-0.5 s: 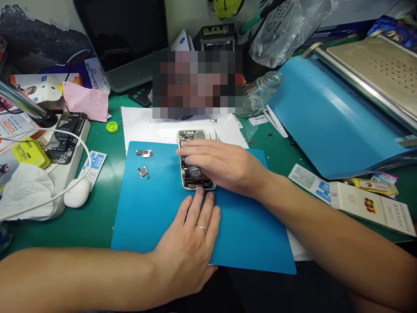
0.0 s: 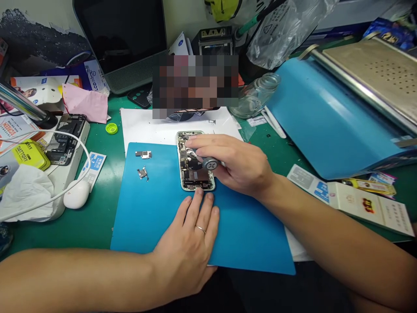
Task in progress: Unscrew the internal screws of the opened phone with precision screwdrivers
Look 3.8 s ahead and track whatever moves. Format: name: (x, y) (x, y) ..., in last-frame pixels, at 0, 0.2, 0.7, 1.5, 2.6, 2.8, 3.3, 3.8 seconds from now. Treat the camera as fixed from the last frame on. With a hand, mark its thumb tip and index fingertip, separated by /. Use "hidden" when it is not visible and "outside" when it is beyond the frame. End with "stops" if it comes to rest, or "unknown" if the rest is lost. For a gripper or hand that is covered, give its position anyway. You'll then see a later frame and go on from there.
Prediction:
dark gray precision screwdriver: (199, 159) (211, 157) (218, 155) (213, 165) (209, 168) stops
right hand: (205, 160)/(188, 159) (205, 160)/(201, 151) (208, 167)/(227, 137) (204, 175)/(223, 152) (205, 174)/(216, 152) (205, 175)/(217, 154) (204, 174)/(213, 159) (207, 174)/(211, 164)

